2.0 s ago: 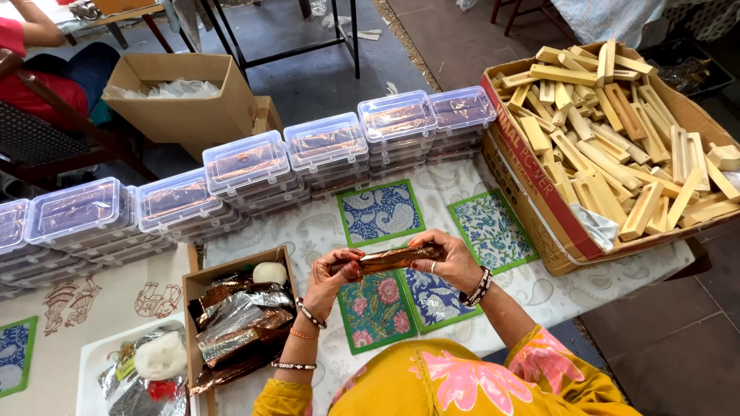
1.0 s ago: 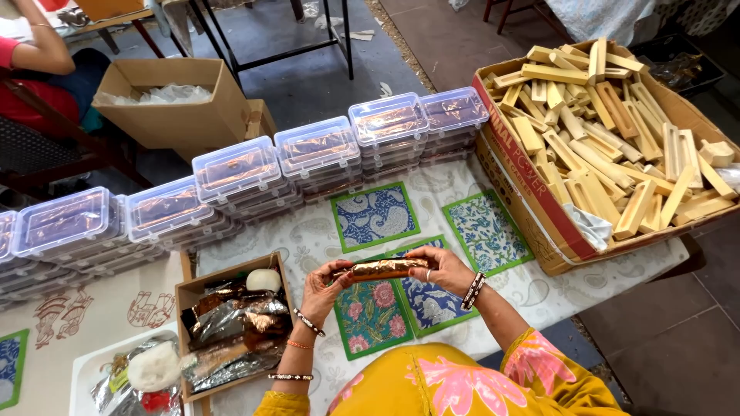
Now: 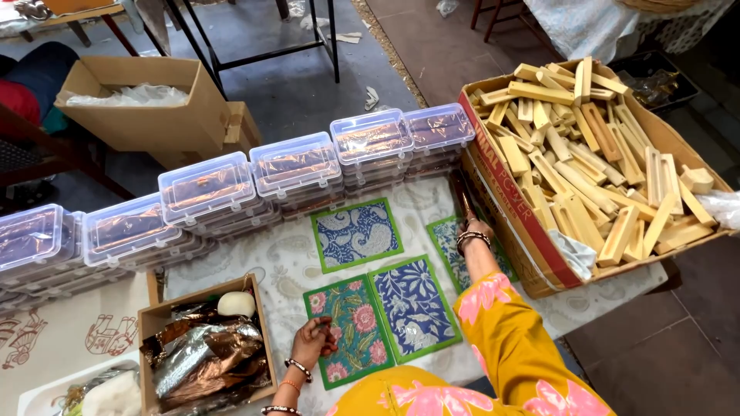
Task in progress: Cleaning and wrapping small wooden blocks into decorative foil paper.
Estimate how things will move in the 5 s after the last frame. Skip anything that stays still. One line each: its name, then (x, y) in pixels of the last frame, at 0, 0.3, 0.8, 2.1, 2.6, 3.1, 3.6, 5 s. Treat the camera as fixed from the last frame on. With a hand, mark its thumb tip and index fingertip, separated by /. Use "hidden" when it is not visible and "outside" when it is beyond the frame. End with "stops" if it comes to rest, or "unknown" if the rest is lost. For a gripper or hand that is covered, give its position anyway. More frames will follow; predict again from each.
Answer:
left hand: (327, 328)/(331, 319) (327, 326)/(331, 319) (324, 331)/(330, 321) (320, 321)/(323, 314) (323, 325)/(316, 314) (326, 331)/(326, 318) stops
right hand: (471, 212)/(469, 217) (471, 208)/(472, 213) (480, 217)/(480, 221) (433, 311)/(433, 296) (546, 215)/(551, 204) (553, 212)/(558, 201) (561, 194)/(589, 182) (596, 165)/(588, 169)

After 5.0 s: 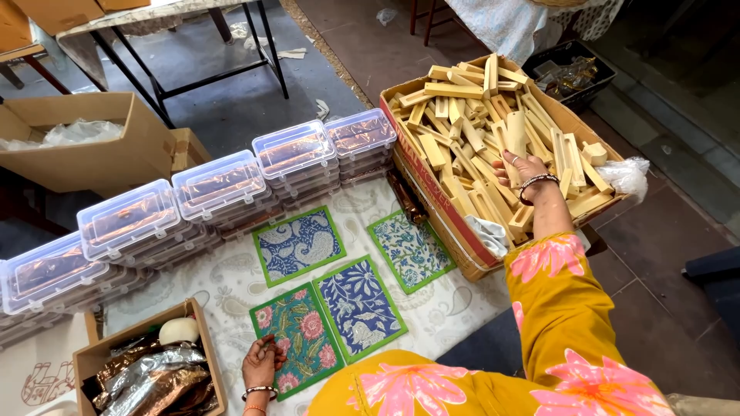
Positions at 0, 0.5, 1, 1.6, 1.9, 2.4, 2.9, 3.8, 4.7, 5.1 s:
slim grooved wooden block: (510, 144) (502, 142) (345, 289) (287, 313) (278, 315) (286, 320) (304, 313) (292, 338) (298, 323) (310, 315)
pale wooden block: (517, 139) (506, 142) (345, 292) (288, 317) (280, 319) (287, 322) (305, 315) (292, 340) (300, 325) (312, 317)
white wiping cloth: (488, 236) (488, 236) (488, 236) (488, 236) (475, 232) (432, 226) (265, 344) (290, 320) (315, 290) (277, 336)
left hand: (273, 343)/(274, 335) (272, 343)/(272, 336) (318, 330)/(291, 298) (291, 333)/(284, 340) (284, 332)/(280, 343) (287, 339)/(284, 339) (293, 344)/(290, 344) (297, 345)/(291, 337) (294, 343)/(287, 333) (304, 342)/(297, 340)
right hand: (505, 151)/(501, 155) (500, 152)/(501, 150) (361, 296)/(352, 278) (467, 211)/(472, 200) (479, 234)/(483, 223) (452, 213)/(452, 206) (300, 360)/(275, 339) (322, 310)/(311, 302) (339, 293)/(330, 286) (313, 334)/(291, 331)

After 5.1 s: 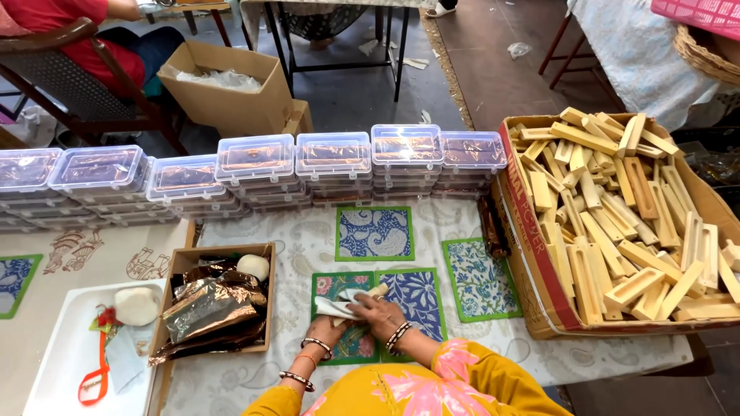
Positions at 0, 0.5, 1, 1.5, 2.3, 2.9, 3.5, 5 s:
slim grooved wooden block: (364, 300) (355, 305) (359, 296) (369, 261) (372, 242) (377, 254) (366, 261) (353, 257)
pale wooden block: (365, 303) (356, 307) (362, 298) (371, 263) (376, 242) (379, 256) (364, 278) (382, 267)
white wiping cloth: (339, 305) (347, 281) (363, 256) (381, 225) (369, 209) (380, 230) (390, 242) (380, 222)
left hand: (351, 322)/(345, 318) (347, 306)/(349, 314) (347, 304)/(352, 303) (352, 270)/(360, 267) (378, 252)/(363, 250) (385, 255)/(380, 248) (362, 264)/(367, 277) (394, 288)/(377, 270)
right hand: (367, 318)/(349, 306) (377, 295)/(365, 285) (388, 276)/(379, 263) (404, 235)/(402, 228) (383, 222)/(378, 227) (387, 234)/(387, 218) (403, 256)/(404, 241) (391, 231)/(392, 229)

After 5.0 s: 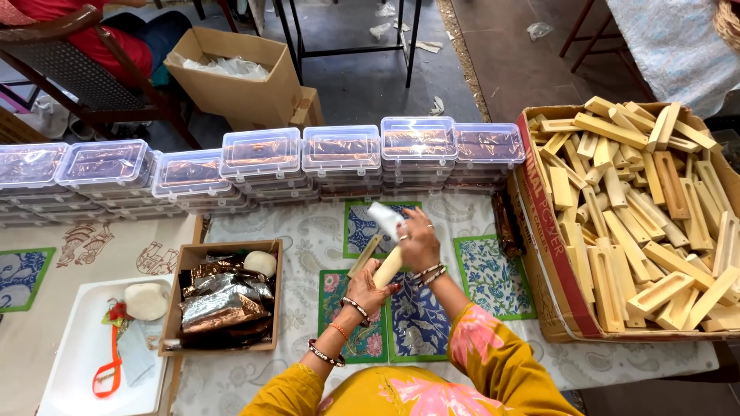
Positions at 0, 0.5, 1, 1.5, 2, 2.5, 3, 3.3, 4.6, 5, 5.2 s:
pale wooden block: (390, 266) (384, 276) (392, 232) (397, 247) (387, 243) (394, 294) (380, 281) (386, 271) (385, 276) (370, 273) (370, 292)
white wiping cloth: (387, 220) (373, 241) (366, 229) (421, 226) (401, 255) (398, 268) (370, 253) (418, 221) (423, 234) (379, 267) (378, 281)
left hand: (401, 288)/(384, 268) (398, 289)/(386, 276) (385, 265)/(376, 253) (382, 253)/(391, 262) (394, 282)/(382, 275) (395, 311)/(385, 298) (372, 265)/(390, 275) (364, 265)/(381, 281) (368, 275)/(383, 281) (380, 297)/(370, 276) (364, 297)/(353, 263)
right hand: (399, 229)/(401, 227) (388, 249)/(389, 246) (380, 247)/(374, 237) (440, 213)/(428, 215) (393, 254)/(392, 248) (400, 252)/(403, 256) (378, 257)/(379, 244) (421, 226)/(423, 227) (429, 235)/(421, 237) (378, 277)/(388, 275) (378, 285)/(394, 289)

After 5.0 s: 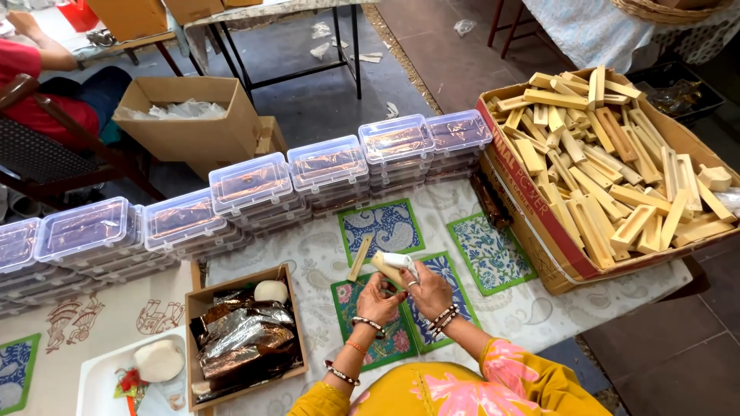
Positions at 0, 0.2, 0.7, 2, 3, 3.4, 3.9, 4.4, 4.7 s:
pale wooden block: (391, 270) (398, 287) (403, 288) (402, 287) (384, 295) (398, 294) (402, 275) (390, 276) (381, 257)
white wiping cloth: (399, 262) (403, 275) (416, 252) (421, 236) (379, 270) (416, 254) (367, 295) (410, 266) (393, 266)
left hand: (406, 290)/(390, 275) (396, 291)/(377, 263) (397, 290)/(399, 293) (402, 314)/(396, 306) (389, 308)/(386, 296) (393, 318)/(392, 310) (386, 310)/(383, 306) (375, 286)/(384, 296) (381, 301)/(379, 293)
right hand: (401, 271)/(409, 268) (404, 278)/(418, 279) (423, 255)/(424, 253) (429, 240)/(430, 239) (399, 267)/(400, 258) (425, 257)/(426, 261) (374, 292)/(375, 283) (420, 253)/(403, 261) (387, 273)/(385, 265)

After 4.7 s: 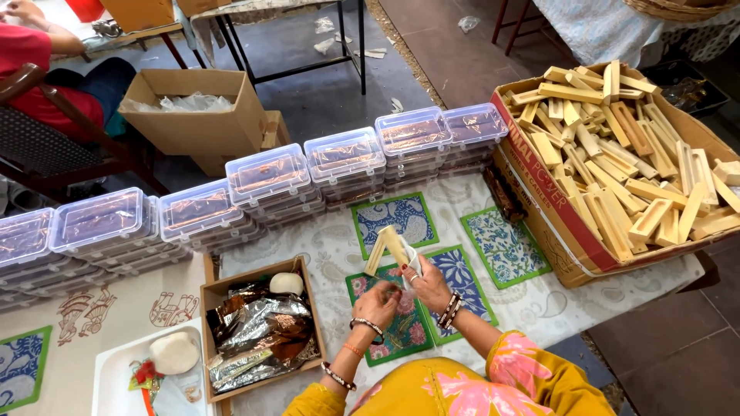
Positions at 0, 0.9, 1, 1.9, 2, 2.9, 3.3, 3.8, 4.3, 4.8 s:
pale wooden block: (398, 251) (409, 265) (398, 285) (413, 280) (417, 274) (406, 269) (393, 269) (409, 299) (398, 293) (406, 276)
white wiping cloth: (410, 259) (383, 275) (392, 261) (420, 227) (441, 217) (440, 237) (403, 265) (415, 257) (396, 264) (418, 272)
left hand: (397, 294)/(394, 287) (383, 278)/(395, 289) (388, 271)/(402, 281) (402, 279)/(406, 293) (399, 280)/(406, 294) (391, 274)/(402, 274) (405, 291)/(387, 279) (413, 315)/(406, 303) (386, 275)/(404, 279) (398, 280)/(400, 284)
right hand: (404, 266)/(402, 258) (392, 281)/(393, 262) (397, 269)/(403, 262) (427, 238)/(431, 226) (445, 228)/(438, 237) (452, 232)/(431, 239) (408, 282)/(405, 267) (416, 261)/(423, 259) (395, 278)/(395, 261) (417, 267)/(406, 276)

